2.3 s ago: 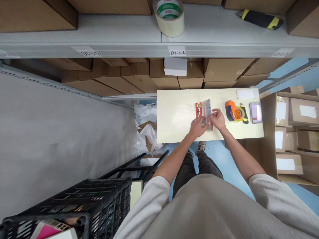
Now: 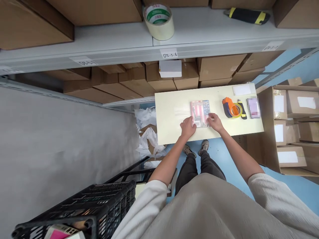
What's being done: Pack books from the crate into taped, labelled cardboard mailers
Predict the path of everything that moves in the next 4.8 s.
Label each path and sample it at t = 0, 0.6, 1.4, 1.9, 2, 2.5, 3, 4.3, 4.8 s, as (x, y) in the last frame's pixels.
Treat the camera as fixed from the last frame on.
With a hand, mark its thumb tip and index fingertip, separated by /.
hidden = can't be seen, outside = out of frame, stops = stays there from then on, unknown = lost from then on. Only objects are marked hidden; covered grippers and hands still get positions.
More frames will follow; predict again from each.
black and yellow utility knife: (242, 110) (242, 108) (251, 101) (209, 112) (201, 114) (179, 114) (176, 112) (182, 137) (185, 130)
left hand: (193, 125)/(194, 117) (211, 125)/(213, 118) (210, 124)/(212, 119) (188, 129)/(191, 123) (183, 131)/(185, 124) (167, 132)/(169, 125) (166, 130)/(168, 123) (169, 137)/(171, 129) (171, 137)/(171, 130)
right hand: (208, 119)/(208, 115) (243, 114)/(241, 110) (250, 106)/(250, 101) (209, 114)/(209, 114) (200, 116)/(201, 117) (179, 116)/(182, 119) (176, 114)/(179, 116) (185, 140)/(185, 141) (186, 131)/(189, 135)

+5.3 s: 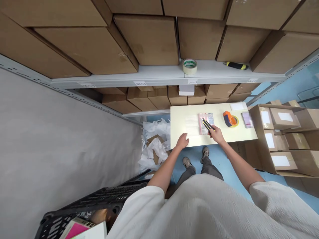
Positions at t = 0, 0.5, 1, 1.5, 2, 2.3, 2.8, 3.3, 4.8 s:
red and white striped book: (206, 123) (206, 123) (206, 123) (206, 123) (206, 123) (206, 123) (206, 122) (200, 120) (190, 124)
black and yellow utility knife: (208, 125) (233, 83) (227, 69) (231, 70) stops
left hand: (187, 139)/(187, 134) (190, 135)/(188, 130) (189, 133)/(188, 129) (190, 134)/(189, 129) (188, 138)/(190, 131) (196, 136)/(198, 130) (203, 137)/(203, 130) (196, 127)/(198, 124) (185, 132)/(185, 127)
right hand: (208, 129)/(208, 129) (236, 86)/(233, 83) (232, 74)/(229, 70) (224, 90)/(219, 88) (211, 127)/(211, 123) (211, 127)/(213, 122) (212, 123)/(214, 119) (203, 119)/(202, 118) (198, 127)/(200, 124)

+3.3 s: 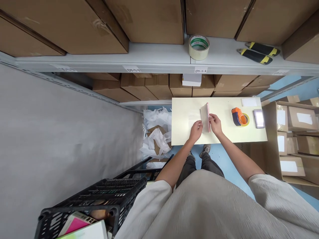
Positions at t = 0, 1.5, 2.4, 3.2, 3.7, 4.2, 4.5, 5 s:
red and white striped book: (206, 118) (193, 120) (180, 110) (185, 111) stops
left hand: (201, 124)/(203, 121) (187, 128)/(188, 123) (179, 125)/(179, 119) (180, 127)/(181, 120) (191, 133)/(193, 126) (193, 138)/(192, 130) (189, 158)/(185, 150) outside/(157, 235)
right hand: (210, 117)/(208, 115) (203, 125)/(205, 120) (190, 113)/(192, 110) (198, 119)/(196, 116) (214, 129)/(212, 127) (216, 128)/(213, 126) (201, 138)/(198, 137) (164, 211)/(161, 207)

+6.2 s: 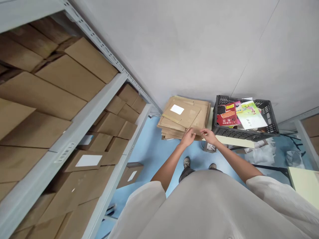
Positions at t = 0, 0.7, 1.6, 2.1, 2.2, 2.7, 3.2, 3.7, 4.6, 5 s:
cardboard mailer box with white label: (198, 114) (197, 117) (194, 117) (212, 119) (216, 120) (246, 136) (291, 188) (314, 215) outside outside
left hand: (194, 133)/(196, 128) (189, 133)/(191, 129) (185, 126)/(187, 121) (188, 126)/(189, 122) (191, 124)/(192, 121) (214, 123)/(216, 121) (257, 157)/(259, 154) (285, 173)/(287, 173) (301, 185)/(302, 184) (311, 195)/(313, 191)
right hand: (202, 133)/(200, 132) (198, 131)/(200, 127) (205, 122)/(205, 123) (228, 127)/(229, 127) (235, 131)/(236, 130) (276, 168)/(278, 163) outside outside outside outside

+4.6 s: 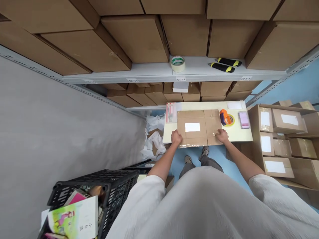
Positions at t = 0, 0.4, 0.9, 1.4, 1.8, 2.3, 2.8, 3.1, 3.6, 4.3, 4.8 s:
cardboard mailer box with white label: (200, 128) (202, 125) (201, 124) (202, 125) (202, 124) (200, 122) (201, 108) stops
left hand: (179, 135)/(179, 132) (185, 131)/(183, 126) (189, 132)/(189, 125) (191, 131)/(191, 121) (190, 131)/(191, 120) (190, 126)/(190, 117) (181, 101)/(171, 92) (179, 102)/(174, 95) (177, 104)/(174, 99) (184, 109)/(181, 100) (185, 113)/(184, 107)
right hand: (217, 134)/(217, 130) (214, 132)/(213, 127) (210, 127)/(211, 122) (207, 119)/(206, 107) (205, 117)/(207, 107) (206, 106)/(207, 107) (209, 97)/(209, 97) (211, 99)/(210, 97) (227, 95)/(233, 89) (227, 95)/(227, 88) (223, 98)/(224, 91)

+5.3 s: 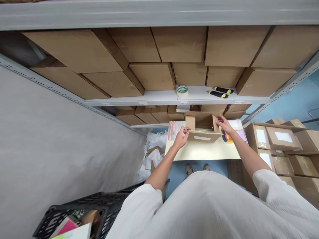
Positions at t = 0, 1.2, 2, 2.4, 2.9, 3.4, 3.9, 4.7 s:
orange and blue tape dispenser: (226, 136) (226, 136) (226, 136) (228, 133) (228, 132) (228, 117) (206, 125) (206, 125)
left hand: (187, 133)/(188, 131) (187, 130)/(189, 124) (189, 133)/(188, 129) stops
right hand: (216, 120)/(216, 114) (215, 126)/(216, 123) (232, 132)/(232, 132) (223, 138)/(225, 137) (227, 137)/(228, 137) (234, 123)/(229, 121) (211, 124)/(208, 123) (211, 131)/(210, 124)

